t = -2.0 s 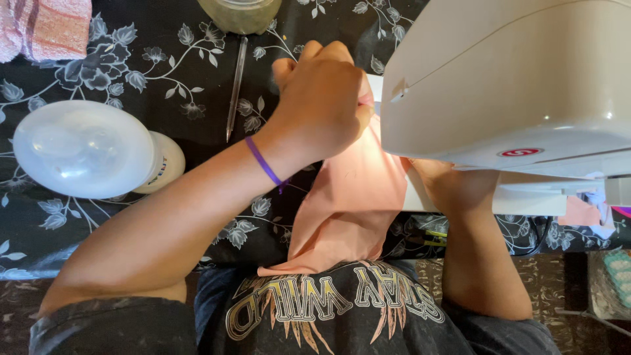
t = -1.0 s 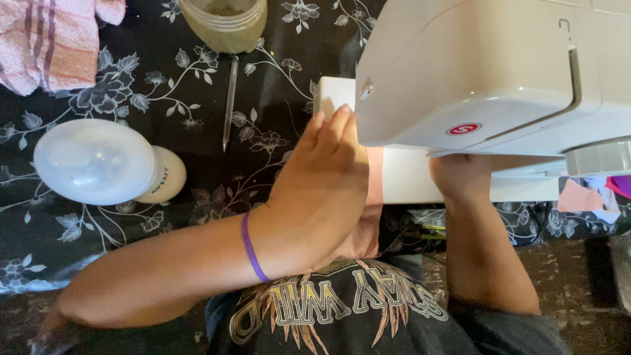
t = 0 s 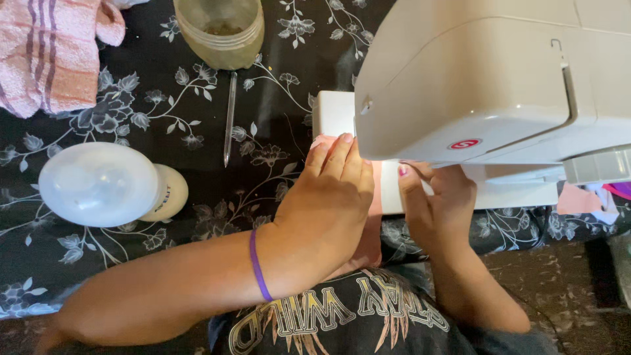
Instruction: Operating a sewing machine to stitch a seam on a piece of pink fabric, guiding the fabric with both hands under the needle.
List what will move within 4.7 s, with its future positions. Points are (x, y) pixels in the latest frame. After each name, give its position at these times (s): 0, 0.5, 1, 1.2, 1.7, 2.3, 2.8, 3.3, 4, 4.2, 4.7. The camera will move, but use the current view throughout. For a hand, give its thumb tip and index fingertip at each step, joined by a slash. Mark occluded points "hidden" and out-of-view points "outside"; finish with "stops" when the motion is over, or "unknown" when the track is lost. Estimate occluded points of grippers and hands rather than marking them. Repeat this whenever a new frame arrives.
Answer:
pink fabric piece: (374, 212) (374, 209) (373, 210) (373, 211) (371, 214) (369, 231) (368, 232) (370, 223) (366, 226) (364, 234) (361, 238)
left hand: (361, 197)/(363, 162) (364, 201)/(367, 161) (362, 201)/(366, 161) (361, 197)/(364, 158) (360, 196)/(362, 161) (361, 203)/(367, 161) (366, 197)/(367, 162) (365, 212)/(369, 177) (363, 203)/(364, 181) (363, 199)/(371, 166) (365, 202)/(371, 162)
right hand: (408, 169)/(401, 175) (395, 176)/(403, 150) (384, 168)/(393, 180) (382, 168)/(386, 177) (397, 182)/(406, 181) (370, 242)/(383, 261) (387, 241)/(400, 257) (388, 231)/(391, 240) (384, 233)/(377, 231) (384, 233)/(377, 237) (389, 236)/(377, 236)

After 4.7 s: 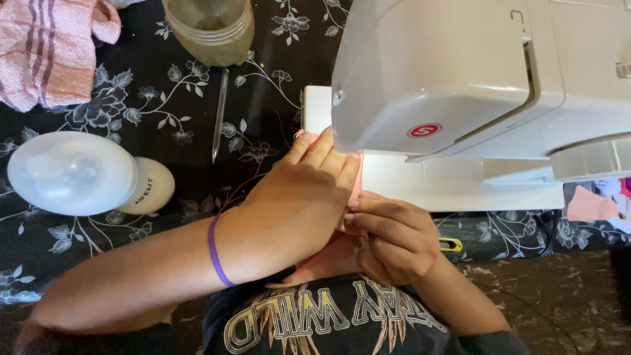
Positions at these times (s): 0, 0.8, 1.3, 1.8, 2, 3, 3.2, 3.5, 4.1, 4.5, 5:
pink fabric piece: (340, 235) (341, 234) (341, 234) (344, 234) (344, 233) (347, 228) (348, 228) (345, 215) (335, 211) (331, 216) (328, 219)
yellow thread snips: (447, 245) (447, 245) (447, 245) (447, 245) (447, 245) (447, 245) (447, 245) (447, 245) (447, 245) (433, 244) (466, 241)
left hand: (347, 198)/(355, 157) (348, 196)/(358, 156) (348, 197)/(356, 156) (344, 199)/(354, 156) (343, 200)/(353, 155) (345, 193)/(347, 153) (349, 191)/(344, 158) (331, 179)/(335, 167) (342, 152)/(328, 128) (345, 156)/(322, 114) (343, 157)/(326, 132)
right hand: (365, 233)/(356, 234) (365, 232)/(358, 234) (365, 229)/(362, 235) (367, 230)/(365, 237) (367, 231)/(369, 240) (361, 227)/(373, 238) (364, 223)/(374, 237) (365, 227)/(369, 232) (416, 219)/(421, 221) (440, 246)/(441, 230) (454, 252)/(446, 240)

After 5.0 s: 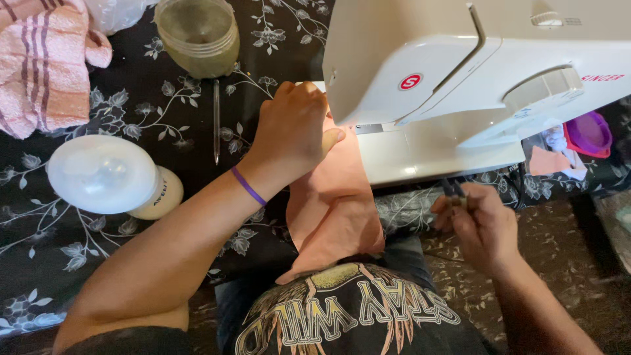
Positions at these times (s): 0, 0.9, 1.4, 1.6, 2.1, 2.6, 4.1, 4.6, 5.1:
yellow thread snips: (455, 195) (394, 148) (399, 145) (397, 143) (398, 144) (408, 139) stops
right hand: (447, 208)/(438, 200) (373, 127)/(377, 152) (380, 128)/(381, 152) (381, 127)/(383, 150) (382, 128)/(384, 151) (388, 124)/(394, 149) (394, 131)/(397, 152) (394, 142)/(401, 155) (390, 121)/(395, 150)

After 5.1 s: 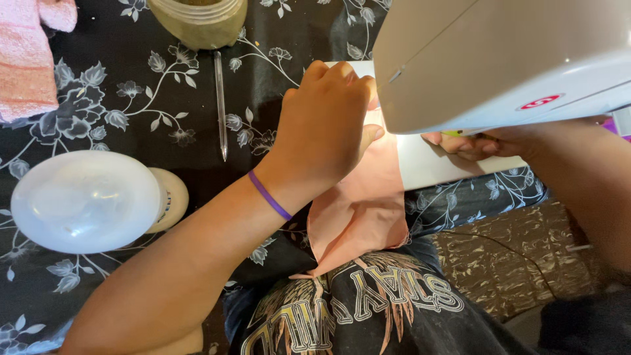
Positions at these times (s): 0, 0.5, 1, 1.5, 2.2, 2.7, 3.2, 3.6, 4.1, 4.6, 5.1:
yellow thread snips: (455, 133) (453, 137) (453, 139) (451, 138) (453, 137) (451, 138) (452, 134) (471, 133) (473, 138) (476, 144) (456, 141)
left hand: (379, 133)/(365, 107) (380, 133)/(365, 106) (379, 133)/(365, 106) (379, 133)/(364, 106) (378, 133)/(363, 106) (377, 132)/(362, 106) (377, 130)/(361, 104) (376, 130)/(359, 105) (374, 132)/(347, 105) (380, 136)/(364, 101) (376, 139)/(354, 110)
right hand: (436, 109)/(436, 142) (434, 111)/(434, 145) (432, 113)/(431, 148) (433, 114)/(428, 142) (429, 110)/(431, 146) (434, 114)/(430, 148) (429, 107)/(425, 142) (445, 109)/(434, 142) (461, 111)/(445, 141) (468, 115)/(445, 135) (438, 129)/(420, 146)

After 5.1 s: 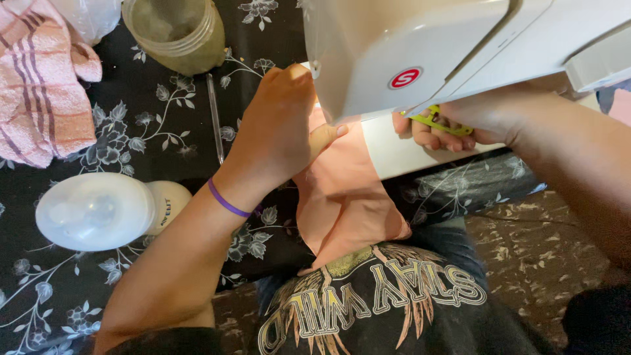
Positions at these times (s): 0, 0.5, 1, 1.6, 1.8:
yellow thread snips: (437, 121) (438, 118) (440, 118) (430, 116) (425, 116)
right hand: (413, 111)/(402, 131) (406, 106)/(410, 133) (410, 117)/(421, 123) (407, 114)/(417, 126) (408, 112)/(412, 128)

